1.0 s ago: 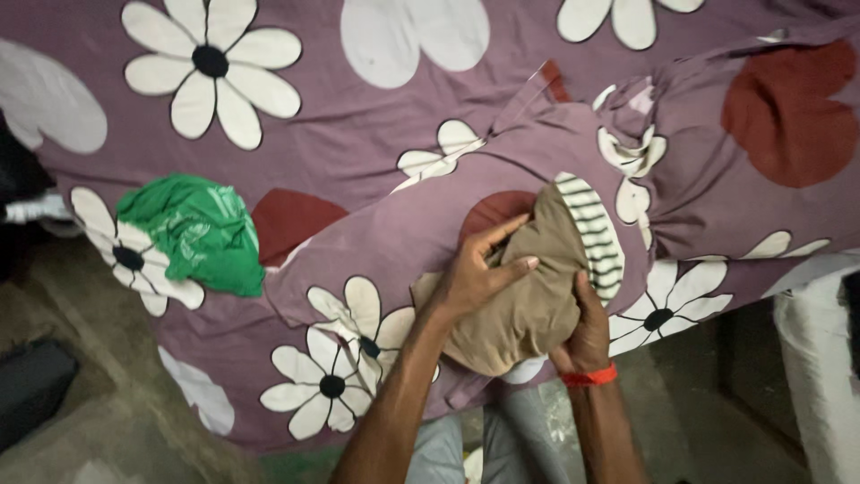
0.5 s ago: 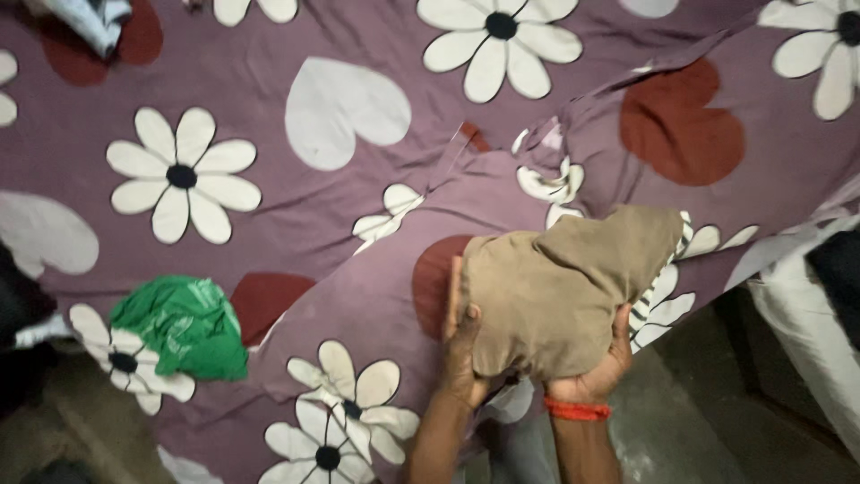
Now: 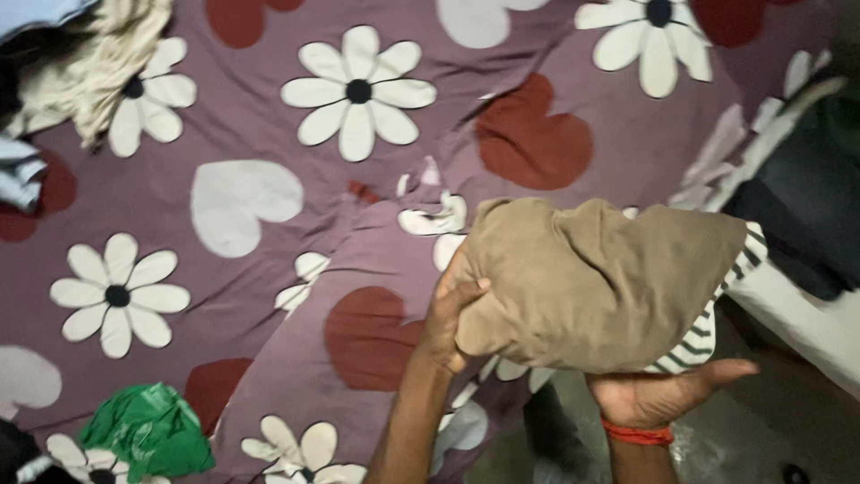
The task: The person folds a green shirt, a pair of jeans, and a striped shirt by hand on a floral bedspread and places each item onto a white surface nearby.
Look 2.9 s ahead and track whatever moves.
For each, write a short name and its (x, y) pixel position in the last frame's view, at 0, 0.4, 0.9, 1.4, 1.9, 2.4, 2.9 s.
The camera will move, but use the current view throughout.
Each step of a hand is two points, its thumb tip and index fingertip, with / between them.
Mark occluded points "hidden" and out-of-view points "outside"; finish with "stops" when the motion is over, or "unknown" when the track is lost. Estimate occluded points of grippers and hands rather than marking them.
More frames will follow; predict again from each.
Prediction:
folded tan shirt with striped trim: (602, 285) (755, 312) (832, 273) (779, 189) (782, 205) (818, 248) outside
left hand: (487, 284)/(490, 236) (633, 276)/(641, 239) (749, 224)/(737, 208) (766, 206)/(775, 169) (760, 221)/(769, 185) (793, 257)/(813, 221) outside
right hand: (749, 368)/(675, 264) (858, 398)/(806, 342) (845, 331)/(859, 319) (760, 216)/(788, 204) (744, 231)/(770, 218) (767, 264)/(798, 254) outside

